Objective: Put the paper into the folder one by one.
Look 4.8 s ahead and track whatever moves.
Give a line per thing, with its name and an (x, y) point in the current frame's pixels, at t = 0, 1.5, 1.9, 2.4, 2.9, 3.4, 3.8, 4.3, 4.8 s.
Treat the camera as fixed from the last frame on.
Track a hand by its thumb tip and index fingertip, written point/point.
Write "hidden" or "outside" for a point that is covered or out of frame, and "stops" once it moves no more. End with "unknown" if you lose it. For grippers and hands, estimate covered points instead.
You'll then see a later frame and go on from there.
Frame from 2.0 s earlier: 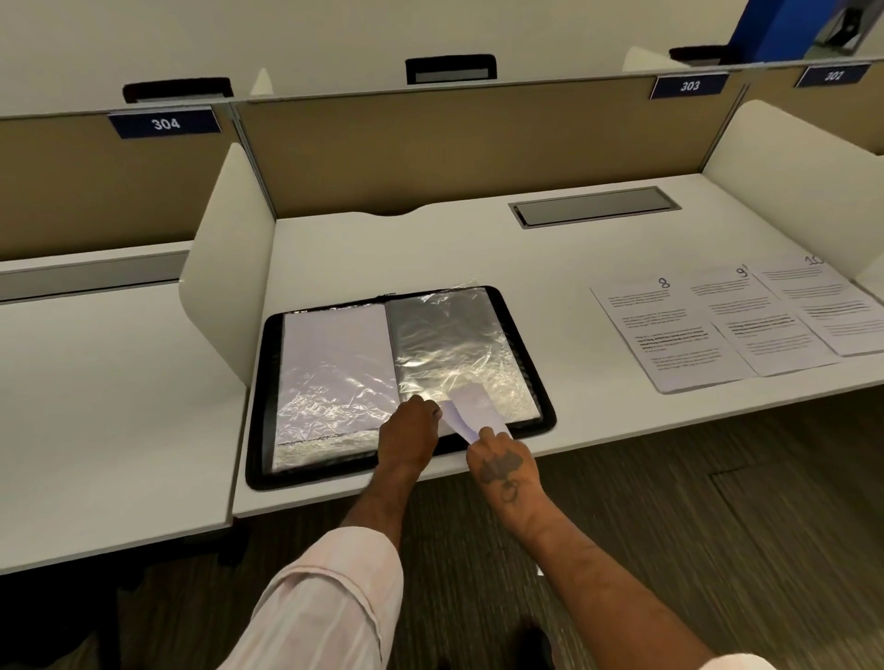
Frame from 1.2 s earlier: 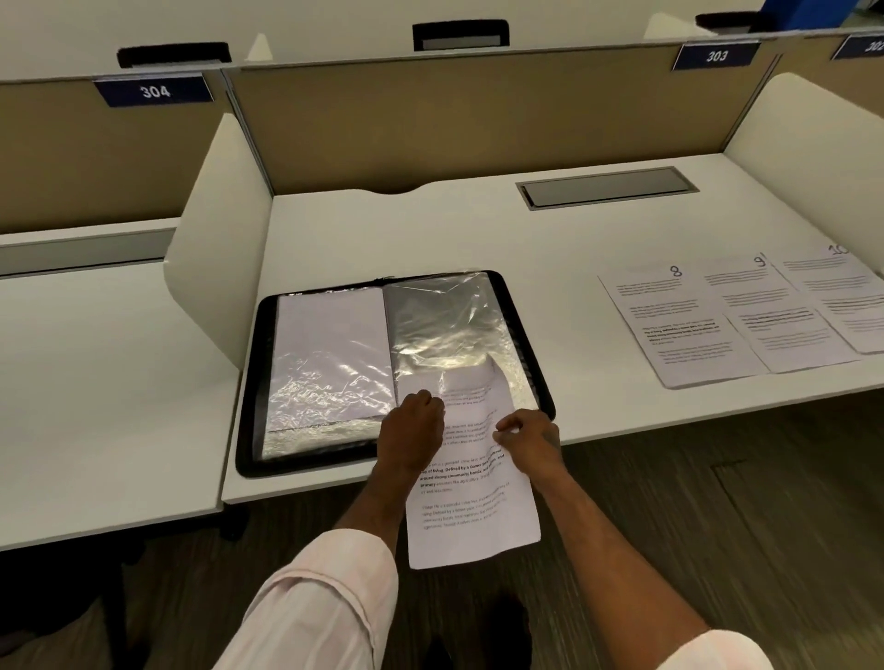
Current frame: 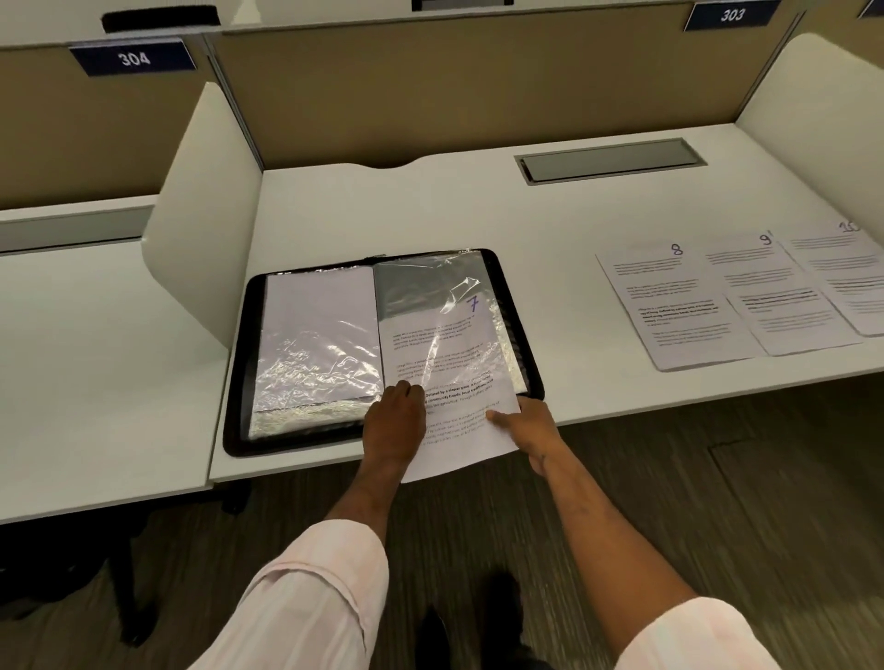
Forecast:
printed sheet numbered 7: (445, 387) (441, 333) (441, 331) (437, 329) (436, 326) (436, 323) (398, 272) (321, 334) (321, 336)
clear plastic folder sleeve: (442, 332) (442, 328) (443, 328) (441, 328) (439, 328) (439, 326) (399, 277) (322, 340) (322, 345)
left hand: (415, 415)/(414, 411) (438, 401)/(426, 396) (447, 392)/(435, 390) (455, 393)/(438, 389) (455, 389)/(441, 385) (465, 391)/(457, 357) (401, 345)/(381, 316) (272, 389)/(261, 369) (302, 413)/(278, 377)
right hand: (486, 414)/(491, 405) (479, 365)/(488, 377) (479, 367)/(489, 367) (484, 369)/(490, 379) (482, 375)/(502, 357) (488, 366)/(503, 329) (406, 346)/(399, 282) (335, 384)/(349, 343) (330, 411)/(348, 372)

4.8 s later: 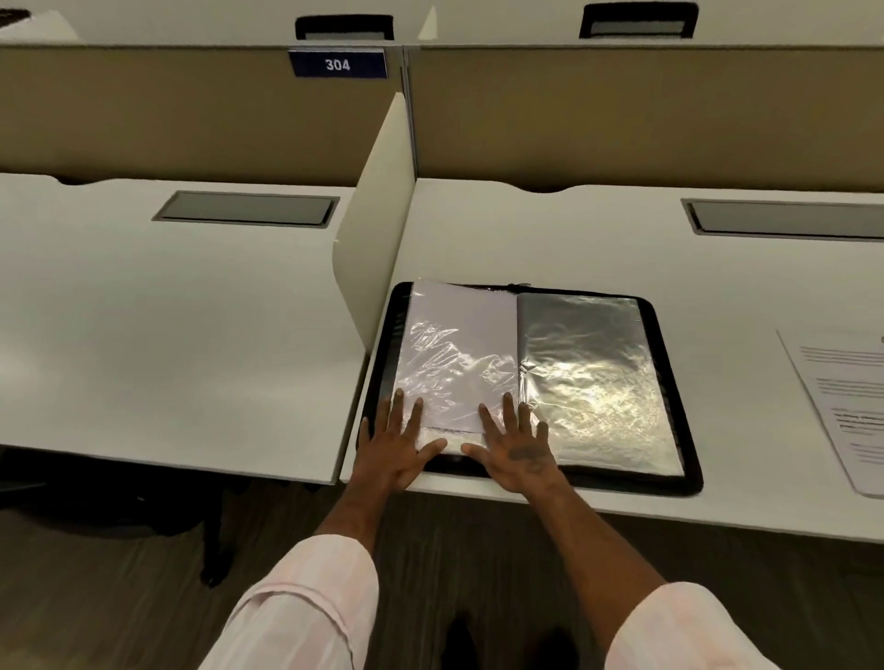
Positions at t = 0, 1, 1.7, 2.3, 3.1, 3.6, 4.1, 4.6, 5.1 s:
printed sheet numbered 8: (845, 412) (845, 412) (845, 412) (845, 412) (859, 411) (854, 419) (820, 376) (747, 369) (729, 402)
left hand: (444, 442)/(419, 395) (777, 409)/(742, 337) outside/(877, 358) outside/(820, 377) (849, 408)/(798, 398) (823, 405)/(813, 407) (772, 357)/(759, 367) (720, 354)/(714, 361) (742, 404)/(729, 404)
right hand: (467, 443)/(485, 404) (834, 431)/(848, 378) outside (876, 422)/(865, 424) outside outside (883, 370)/outside (790, 366)/(802, 328) (744, 383)/(748, 415)

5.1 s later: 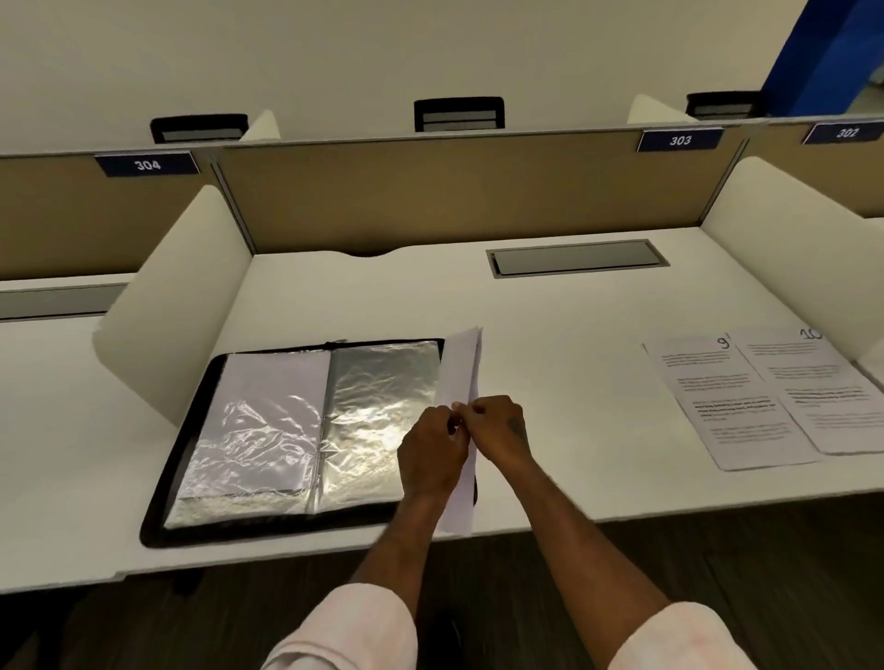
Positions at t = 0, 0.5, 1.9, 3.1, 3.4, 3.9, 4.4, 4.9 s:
printed sheet numbered 8: (459, 421) (397, 468) (405, 468) (356, 513) (372, 515) (358, 571) (364, 556) (372, 545)
left hand: (461, 421)/(455, 423) (381, 431)/(405, 445) (358, 486)/(349, 487) (339, 469)/(349, 470) (343, 468)/(345, 479) (337, 486)/(334, 490) (348, 505)/(340, 506) (378, 494)/(371, 496)
right hand: (458, 403)/(463, 430) (402, 429)/(413, 443) (415, 441)/(422, 445) (380, 575)/(375, 551) (390, 563)/(391, 546) (342, 530)/(368, 505) (401, 521)/(414, 504) (411, 493)/(404, 505)

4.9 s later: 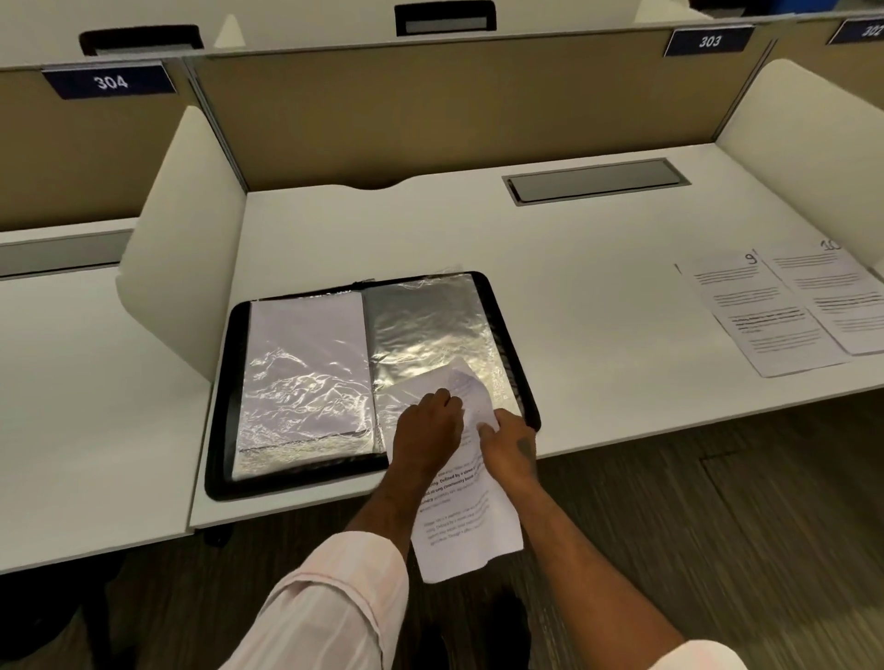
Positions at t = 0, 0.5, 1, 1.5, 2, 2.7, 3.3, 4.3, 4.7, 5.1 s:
printed sheet numbered 8: (459, 472) (454, 455) (448, 423) (439, 410) (433, 376) (432, 351) (428, 347) (321, 357) (306, 358) (306, 358)
clear plastic folder sleeve: (439, 351) (438, 350) (438, 349) (434, 354) (434, 356) (435, 355) (429, 352) (323, 363) (307, 367) (307, 367)
left hand: (449, 426)/(446, 428) (416, 449)/(414, 441) (415, 451)/(413, 443) (408, 446)/(405, 440) (405, 443)/(406, 438) (416, 430)/(416, 416) (432, 415)/(426, 408) (270, 419)/(232, 376) (271, 462)/(259, 455) (297, 434)/(259, 399)
right hand: (487, 421)/(480, 433) (479, 436)/(486, 446) (483, 442)/(486, 436) (480, 474)/(482, 462) (477, 426)/(492, 413) (472, 396)/(490, 388) (465, 398)/(487, 384) (312, 438)/(341, 400) (335, 481)/(355, 432) (330, 443)/(354, 390)

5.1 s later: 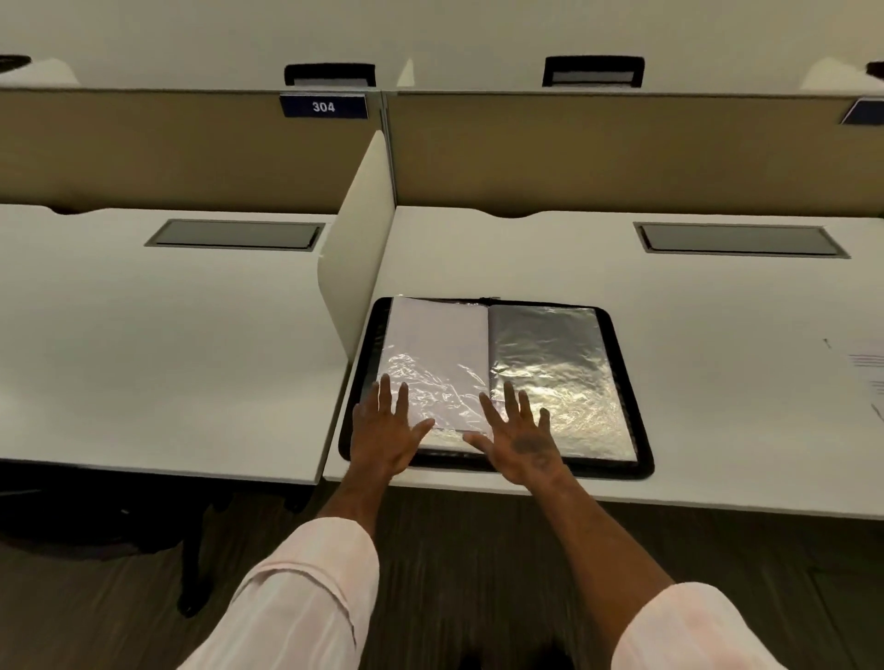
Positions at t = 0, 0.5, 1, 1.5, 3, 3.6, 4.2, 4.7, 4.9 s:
printed sheet numbered 9: (866, 380) (866, 380) (866, 380) (866, 380) (866, 380) outside (881, 427) (816, 402) (765, 395)
left hand: (431, 418)/(401, 381) (565, 386)/(534, 332) (816, 421)/(768, 357) outside outside/(843, 372) outside/(856, 399) (872, 400)/(823, 391) (787, 377)/(776, 387) (733, 373)/(723, 385)
right hand: (467, 431)/(485, 391) (604, 399)/(628, 354) outside outside outside outside outside (870, 380)/(869, 388) (820, 374)/(820, 383)

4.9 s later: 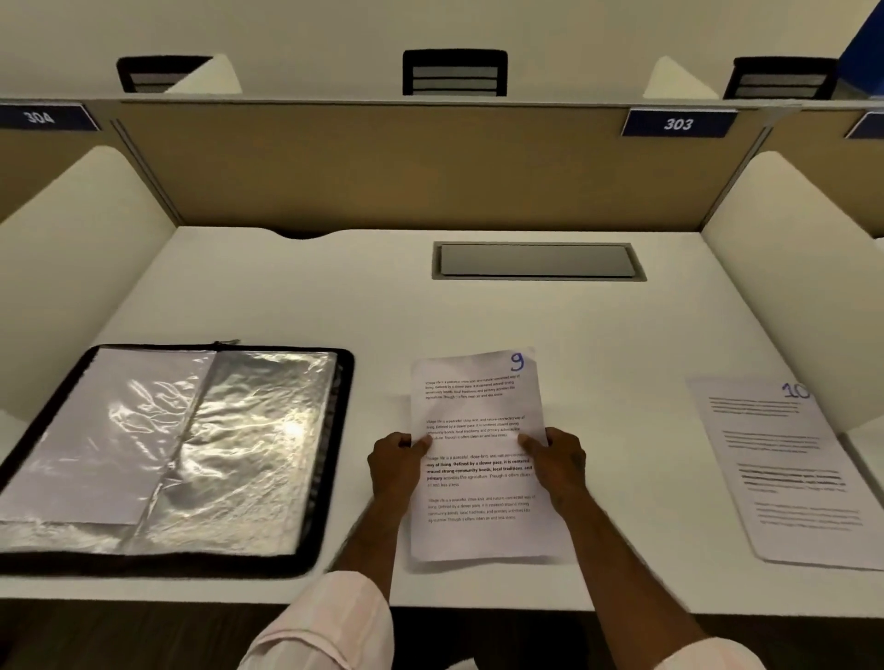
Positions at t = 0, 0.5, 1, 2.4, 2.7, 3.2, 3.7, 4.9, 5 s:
printed sheet numbered 9: (481, 456) (415, 480) (337, 527) (159, 512) (202, 518) (212, 515) (201, 526) (109, 566) (125, 577)
left hand: (431, 437)/(421, 451) (377, 460)/(368, 468) (314, 492)/(306, 499) (163, 475)/(190, 487) (188, 552)/(194, 507) (187, 527)/(188, 533) (177, 529)/(174, 526) (167, 511)/(181, 515) (166, 511)/(180, 512)
right hand: (521, 436)/(526, 445) (457, 475)/(469, 459) (370, 494)/(375, 487) (196, 477)/(202, 495) (228, 485)/(249, 493) (241, 477)/(259, 488) (230, 492)/(252, 487) outside/(132, 622) outside/(144, 644)

